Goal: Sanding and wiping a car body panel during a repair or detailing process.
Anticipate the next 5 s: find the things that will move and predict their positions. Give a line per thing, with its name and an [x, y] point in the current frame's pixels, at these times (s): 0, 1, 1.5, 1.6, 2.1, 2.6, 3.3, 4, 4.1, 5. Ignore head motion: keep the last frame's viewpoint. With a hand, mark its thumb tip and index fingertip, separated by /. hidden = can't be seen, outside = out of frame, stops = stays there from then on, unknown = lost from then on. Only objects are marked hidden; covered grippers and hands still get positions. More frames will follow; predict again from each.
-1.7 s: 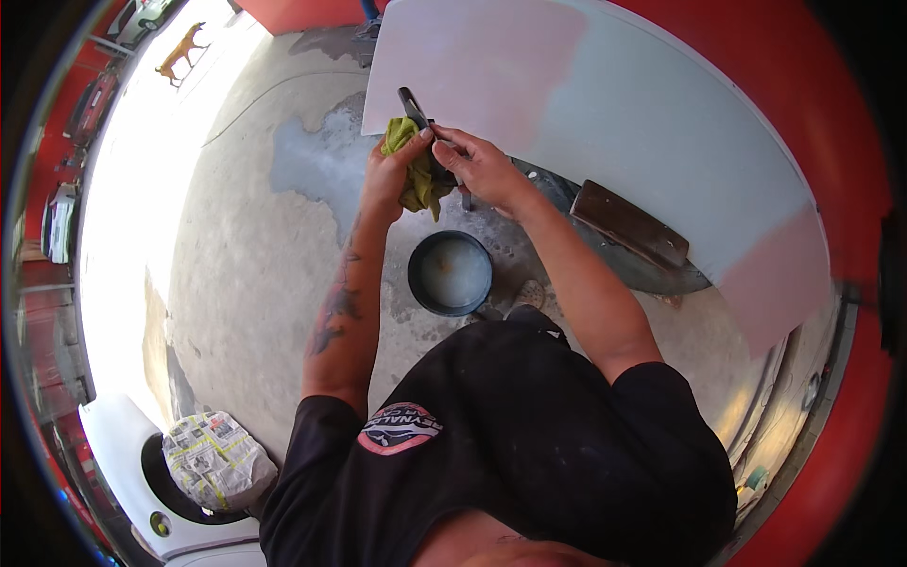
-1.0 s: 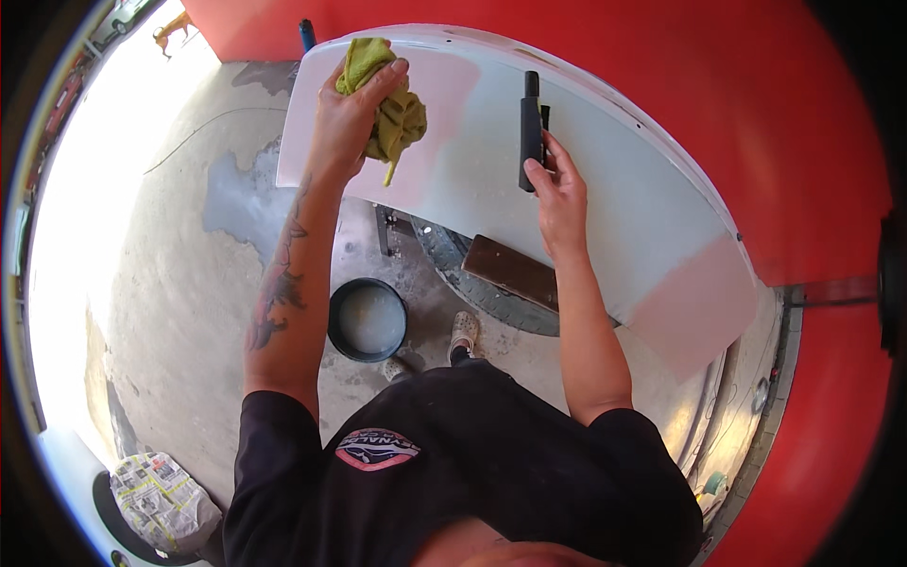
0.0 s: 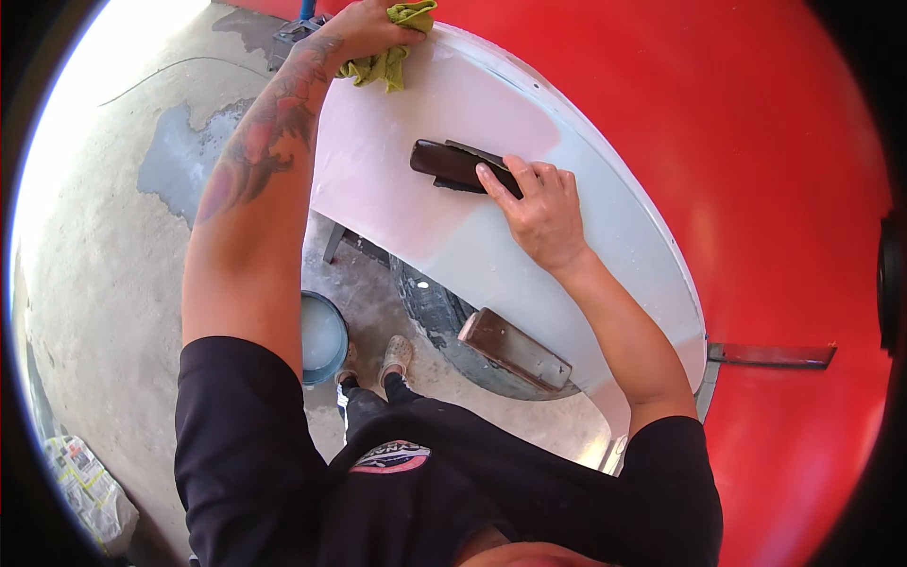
green cloth: [388, 45] [316, 106] [309, 107] [314, 105] [311, 103] [304, 109] [300, 108] [299, 107] [304, 107] [302, 79]
dark sanding block wrapped in sandpaper: [466, 169] [469, 77] [460, 173] [462, 151] [466, 68] [500, 154] [520, 159] [491, 109] [494, 192] [452, 179]
left hand: [407, 50]/[410, 22] [335, 135]/[300, 79] [323, 136]/[296, 79] [330, 135]/[303, 77] [326, 133]/[305, 80] [319, 134]/[301, 86] [316, 135]/[299, 87] [313, 134]/[299, 89] [320, 132]/[303, 88] [316, 92]/[304, 58]
right hand: [511, 191]/[485, 170] [508, 114]/[488, 88] [501, 184]/[479, 161] [505, 174]/[483, 153] [506, 117]/[495, 87] [532, 187]/[528, 158] [555, 189]/[549, 161] [536, 145]/[509, 112] [535, 215]/[507, 188] [498, 202]/[470, 185]

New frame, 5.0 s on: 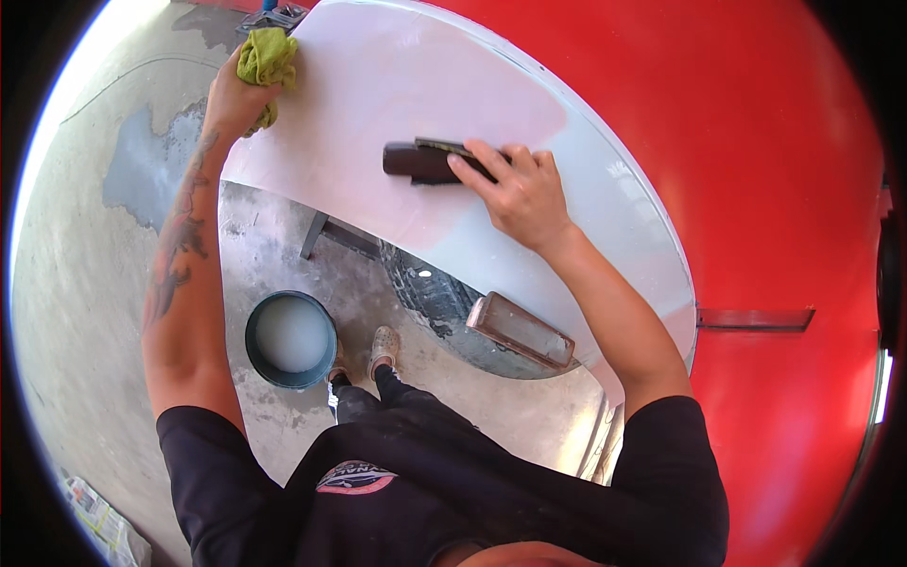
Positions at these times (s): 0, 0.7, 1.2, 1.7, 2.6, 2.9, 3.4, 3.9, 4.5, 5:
green cloth: [266, 65] [289, 18] [247, 109] [255, 101] [238, 109] [239, 106] [238, 111] [237, 111] [241, 109] [247, 105]
dark sanding block wrapped in sandpaper: [442, 162] [457, 176] [448, 149] [450, 87] [468, 56] [496, 64] [521, 137] [498, 68] [484, 165] [454, 167]
left hand: [283, 78]/[268, 42] [306, 8]/[289, 2] [272, 108]/[254, 97] [284, 100]/[259, 87] [269, 106]/[252, 99] [268, 104]/[252, 98] [265, 110]/[250, 101] [265, 108]/[251, 100] [269, 106]/[253, 100] [272, 105]/[254, 96]
right hand: [492, 182]/[463, 167] [506, 198]/[477, 175] [493, 156]/[465, 134] [503, 112]/[474, 90] [526, 110]/[503, 80] [547, 115]/[524, 83] [563, 159]/[547, 131] [543, 111]/[527, 74] [531, 192]/[506, 170] [495, 180]/[470, 159]

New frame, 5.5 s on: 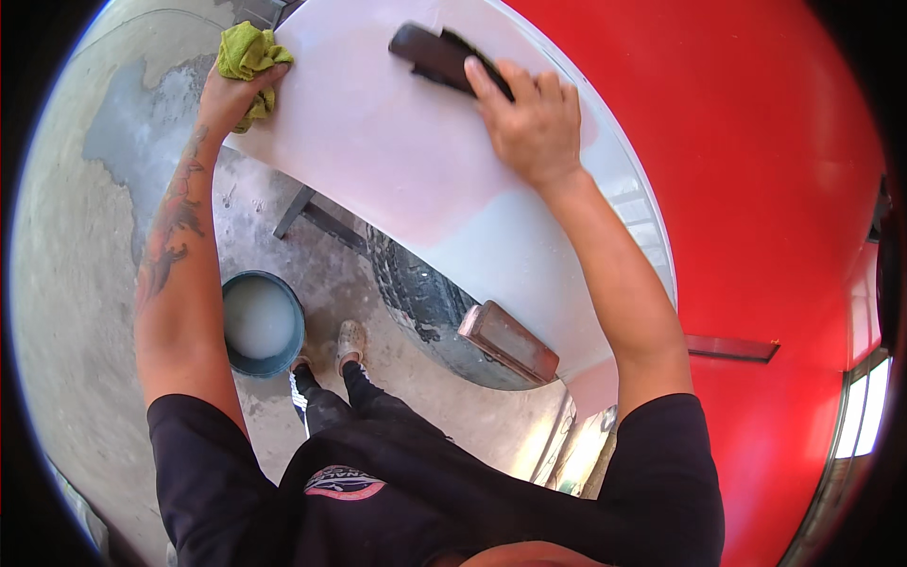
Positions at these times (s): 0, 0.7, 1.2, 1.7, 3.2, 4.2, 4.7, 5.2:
green cloth: [252, 61] [288, 43] [254, 62] [256, 60] [241, 67] stops
dark sanding block wrapped in sandpaper: [448, 61] [480, 151] [431, 110] [463, 28] [539, 85] [498, 169] [471, 180] [440, 99]
left hand: [281, 65]/[259, 51] [322, 61]/[274, 27] [284, 72]/[258, 50] [287, 71]/[260, 53] [273, 69]/[253, 62] stops
right hand: [494, 95]/[473, 73] [509, 183]/[496, 157] [474, 139]/[455, 110] [508, 68]/[492, 39] [568, 134]/[566, 100] [537, 198]/[523, 177] [511, 194]/[495, 174] [497, 128]/[466, 107]

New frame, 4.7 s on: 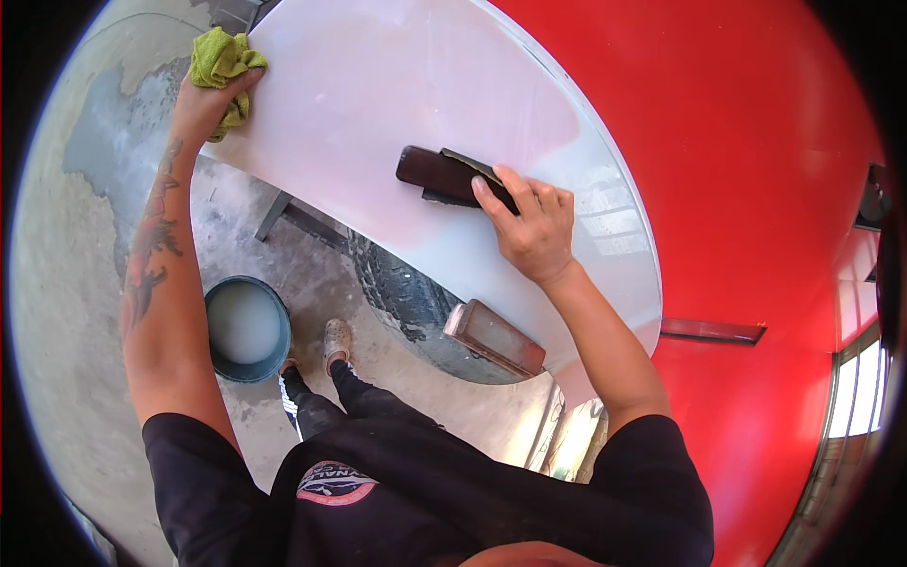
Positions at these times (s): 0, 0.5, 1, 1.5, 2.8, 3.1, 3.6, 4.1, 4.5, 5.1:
green cloth: [224, 67] [224, 67] [227, 63] [218, 74] [419, 130] [319, 94] [370, 31] [596, 81] [297, 19] [247, 97]
dark sanding block wrapped in sandpaper: [453, 179] [420, 98] [459, 32] [464, 86] [622, 296] [578, 251] [486, 101] [473, 82] [475, 44] [472, 51]
left hand: [254, 72]/[233, 61] [253, 70]/[232, 59] [256, 68]/[238, 58] [250, 73]/[230, 68] [427, 154]/[429, 101] [328, 111]/[294, 49] [374, 40]/[368, 8] [576, 88]/[581, 64] [321, 6]/[289, 6] [243, 106]/[216, 60]
right hand: [495, 191]/[478, 172] [479, 126]/[447, 105] [502, 71]/[485, 46] [507, 132]/[492, 99] [612, 327]/[623, 310] [582, 288]/[595, 265] [523, 144]/[515, 110] [509, 133]/[494, 102] [511, 92]/[508, 58] [516, 92]/[507, 56]

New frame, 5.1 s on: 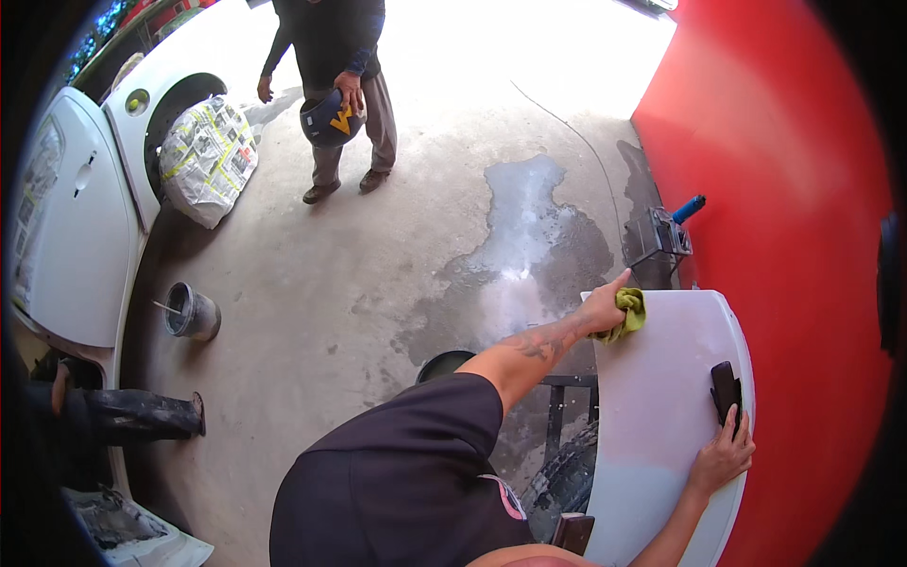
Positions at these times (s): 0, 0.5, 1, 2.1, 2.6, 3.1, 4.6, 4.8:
green cloth: [625, 312] [512, 308] [638, 301] stops
dark sanding block wrapped in sandpaper: [726, 394] [711, 421] [686, 447] [726, 366] [713, 404] [696, 454] [698, 394] [653, 441]
left hand: [620, 314]/[631, 275] [534, 287]/[528, 290] [657, 293]/[651, 287] [656, 317]/[651, 290] stops
right hand: [725, 437]/[738, 410] [708, 455]/[722, 429] [679, 482]/[694, 459] [728, 404]/[731, 379] [712, 444]/[720, 421] [697, 482]/[709, 463] [699, 430]/[702, 410] [667, 469]/[663, 448]

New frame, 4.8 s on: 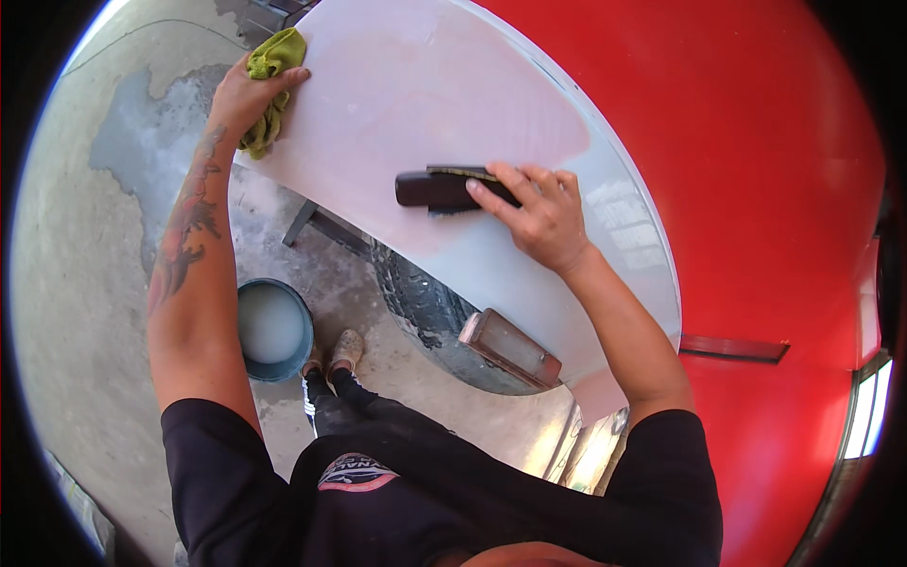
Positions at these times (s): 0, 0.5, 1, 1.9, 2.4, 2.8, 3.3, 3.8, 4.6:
green cloth: [274, 78] [279, 76] [264, 74] [308, 51] [302, 60] [297, 69] [289, 72] [297, 76] [276, 76]
dark sanding block wrapped in sandpaper: [453, 189] [451, 100] [428, 47] [506, 60] [498, 73] [498, 90] [469, 54] [485, 130] [460, 161]
left hand: [305, 70]/[276, 56] [305, 67]/[277, 51] [294, 72]/[269, 58] [337, 67]/[294, 52] [328, 73]/[288, 60] [323, 80]/[281, 62] [316, 78]/[281, 63] [319, 80]/[289, 67] [307, 75]/[272, 62]
right hand: [505, 198]/[475, 185] [498, 132]/[480, 109] [488, 78]/[458, 49] [535, 97]/[526, 66] [528, 122]/[522, 88] [531, 129]/[521, 94] [504, 96]/[497, 59] [522, 163]/[511, 134] [510, 179]/[486, 161]

